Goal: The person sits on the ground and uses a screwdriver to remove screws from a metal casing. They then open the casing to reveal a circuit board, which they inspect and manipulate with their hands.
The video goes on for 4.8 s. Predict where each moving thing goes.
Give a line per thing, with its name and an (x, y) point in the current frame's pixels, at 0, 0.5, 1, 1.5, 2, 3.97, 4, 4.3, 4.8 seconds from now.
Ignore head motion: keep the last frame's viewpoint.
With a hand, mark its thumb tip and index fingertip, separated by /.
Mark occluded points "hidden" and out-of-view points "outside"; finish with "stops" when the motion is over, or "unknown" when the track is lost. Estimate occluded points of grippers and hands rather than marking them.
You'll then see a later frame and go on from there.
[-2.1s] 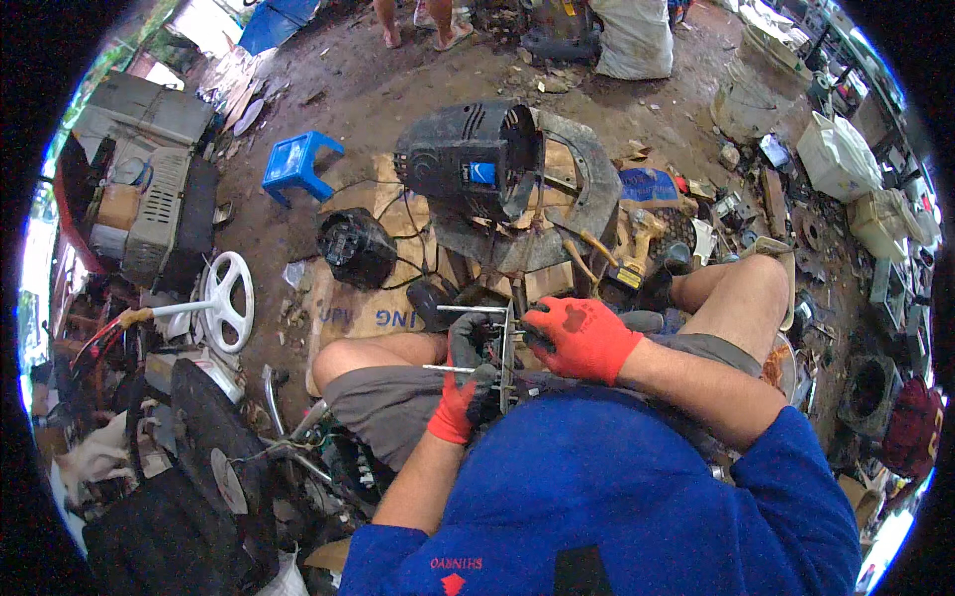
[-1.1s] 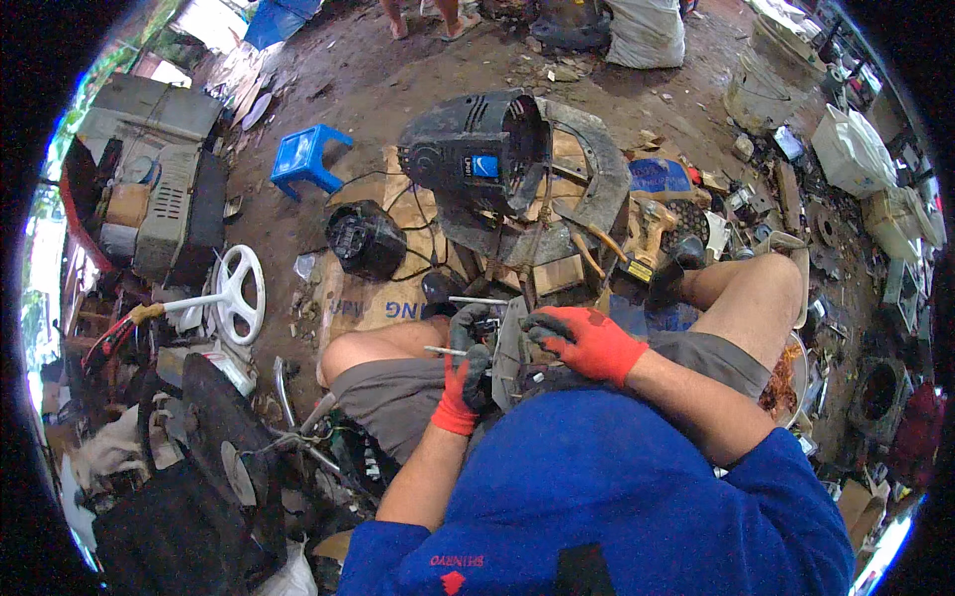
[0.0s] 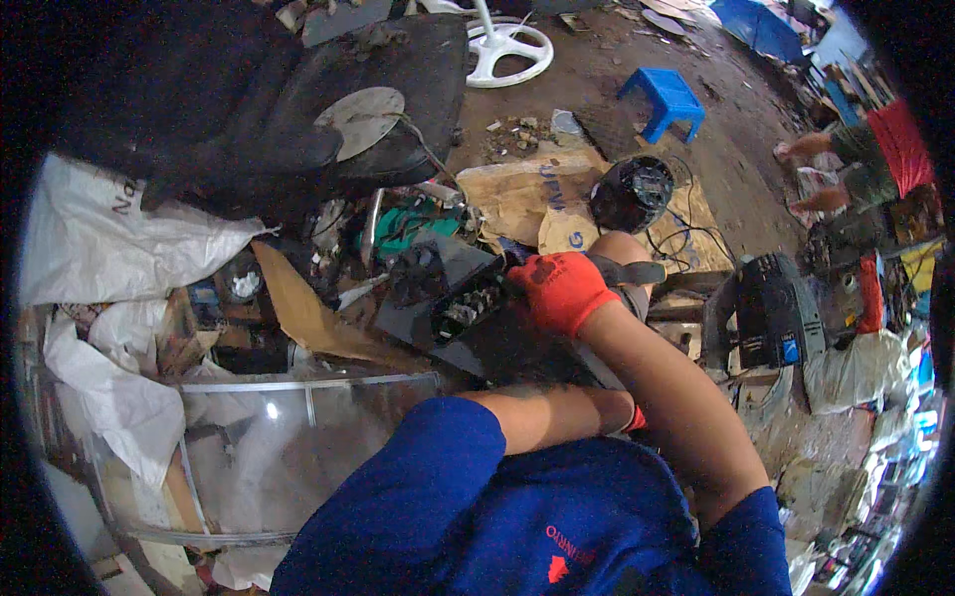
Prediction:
metal mounting plate with standoff rods: (687, 420) (674, 420) (662, 420) (674, 409) (677, 412) (678, 428) (677, 428) (665, 411) (667, 414)
right hand: (519, 301)/(522, 282) (577, 280)/(571, 264) (681, 442)/(690, 421) (673, 438)/(690, 410) (701, 424)/(694, 415) (702, 426)/(702, 408) (702, 426)/(703, 405) (684, 437)/(694, 408) (683, 430)/(691, 411)

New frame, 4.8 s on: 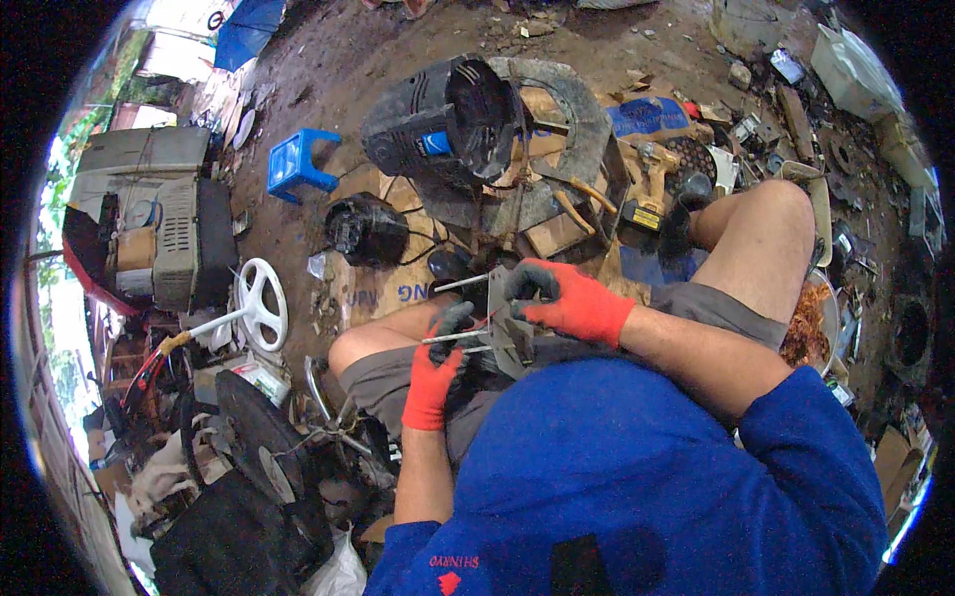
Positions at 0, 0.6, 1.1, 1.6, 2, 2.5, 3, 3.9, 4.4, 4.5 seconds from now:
metal mounting plate with standoff rods: (506, 322) (509, 322) (514, 324) (516, 329) (521, 336) (525, 332) (528, 330) stops
left hand: (464, 347)/(459, 313) (476, 344)/(470, 308) (485, 348)/(474, 310) (493, 351)/(489, 308) (493, 347)/(498, 306) (490, 334)/(494, 302) (505, 335)/(505, 304) (508, 325)/(511, 301) stops
right hand: (521, 314)/(510, 289) (524, 321)/(513, 286) (521, 329)/(512, 300) (525, 328)/(502, 293) (538, 333)/(507, 300) (533, 324)/(510, 291) (533, 316)/(517, 281) (542, 321)/(516, 278) stops

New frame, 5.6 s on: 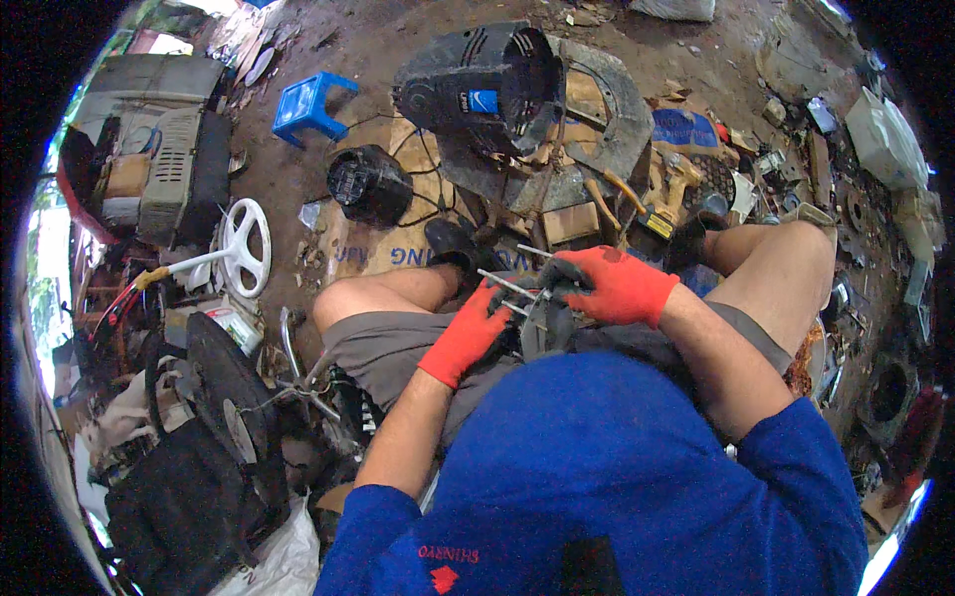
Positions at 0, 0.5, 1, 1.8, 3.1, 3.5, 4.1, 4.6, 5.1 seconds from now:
metal mounting plate with standoff rods: (546, 313) (541, 312) (547, 313) (541, 315) (552, 305) (568, 277) (609, 258) (671, 135) (643, 115)
power supply circuit board in aluminum tray: hidden hidden hidden hidden (518, 320) (494, 293) (431, 269) (462, 293) (501, 280)
left hand: (510, 306)/(511, 276) (503, 297)/(517, 284) (495, 306)/(512, 293) (506, 297)/(517, 294) (496, 275)/(499, 260) (455, 271)/(453, 255) (376, 245)/(408, 237) (407, 266)/(445, 255) (435, 252)/(496, 236)
right hand: (563, 302)/(549, 264) (559, 305)/(543, 263) (567, 303)/(555, 258) (557, 307)/(542, 262) (574, 303)/(561, 254) (614, 272)/(591, 239) (662, 210)/(644, 186) (738, 151)/(733, 139) (682, 130)/(681, 124)

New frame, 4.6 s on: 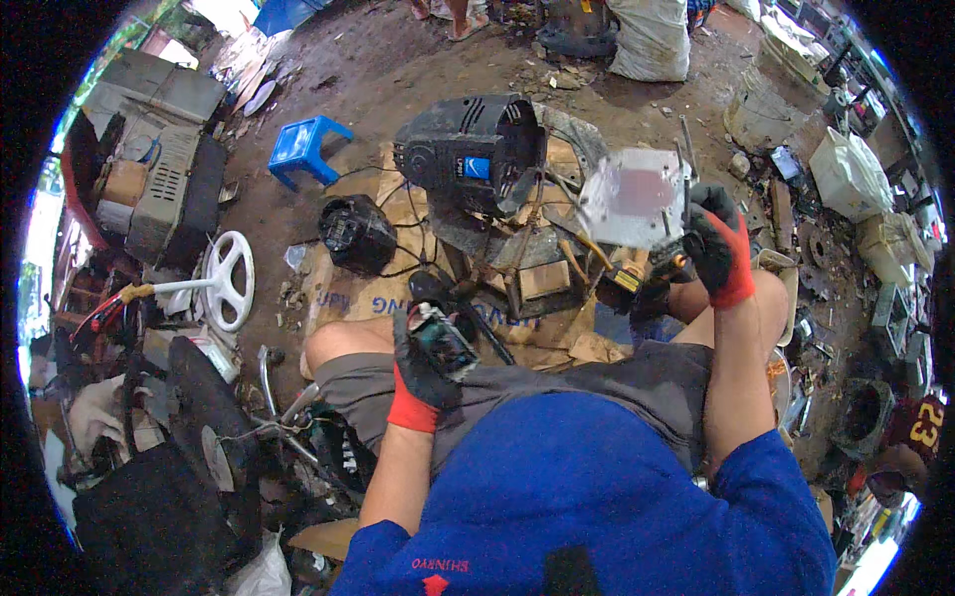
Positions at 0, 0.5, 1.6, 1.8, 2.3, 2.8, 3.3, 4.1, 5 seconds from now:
metal mounting plate with standoff rods: (636, 198) (612, 177) (594, 183) stops
power supply circuit board in aluminum tray: (443, 341) (481, 329) (484, 320) (494, 319) (514, 314) (513, 305) (501, 303) (486, 315) (474, 312)
left hand: (394, 313)/(429, 305) (423, 302)/(477, 290) (428, 303)/(476, 285) (438, 299)/(490, 282) (473, 321)/(469, 300) (437, 314)/(441, 303) (426, 314)/(426, 303) (477, 324)/(485, 306) (463, 323)/(470, 307)
right hand: (694, 210)/(690, 199) (647, 191)/(646, 187) (663, 193)/(660, 182) (569, 292)/(569, 265) (543, 308)/(539, 309) (546, 301)/(536, 292) (540, 315)/(530, 292) (525, 353)/(510, 302) (538, 309)/(531, 307)

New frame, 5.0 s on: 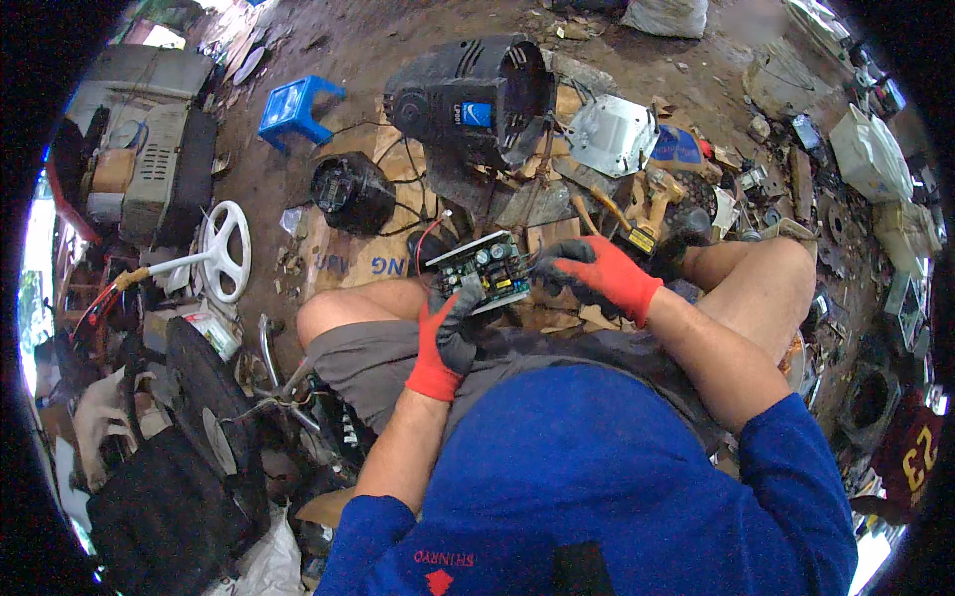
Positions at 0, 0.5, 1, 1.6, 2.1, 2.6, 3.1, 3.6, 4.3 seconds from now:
power supply circuit board in aluminum tray: (480, 274) (477, 277) (484, 280) (501, 290) (512, 279) (511, 283) (512, 283) (504, 285) (497, 295)
left hand: (468, 287)/(476, 268) (467, 288)/(468, 267) (473, 290)/(474, 265) (488, 301)/(479, 276) (486, 309)/(486, 261) (499, 325)/(484, 265) (499, 326)/(485, 266) (473, 290)/(490, 268) (469, 293)/(477, 270)
right hand: (551, 272)/(543, 269) (551, 267)/(543, 227) (550, 284)/(548, 246) (541, 277)/(540, 275) (566, 290)/(543, 256) (564, 287)/(541, 258) (555, 254)/(543, 259) (546, 277)/(547, 270) (539, 302)/(536, 272)

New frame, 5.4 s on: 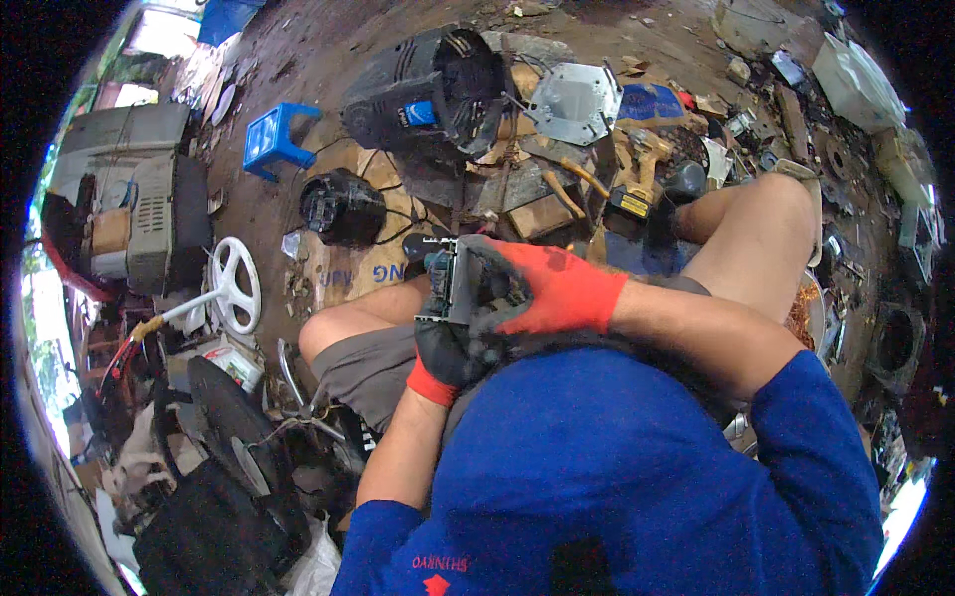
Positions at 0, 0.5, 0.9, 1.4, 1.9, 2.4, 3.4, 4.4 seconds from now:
power supply circuit board in aluminum tray: (449, 283) (448, 287) (444, 292) (470, 270) (477, 292) (478, 307) (501, 318) (439, 311)
left hand: (446, 296)/(489, 272) (434, 289)/(495, 290) (439, 287)/(487, 304) (426, 287)/(453, 266) (477, 336)/(404, 273) (501, 377)/(404, 272) (546, 378)/(439, 274) (354, 319)/(418, 263)
right hand: (494, 327)/(467, 237) (494, 320)/(460, 246) (502, 299)/(463, 246) (524, 250)/(504, 232) (541, 279)/(510, 243) (536, 289)/(506, 257) (538, 306)/(508, 287) (519, 339)/(489, 302)

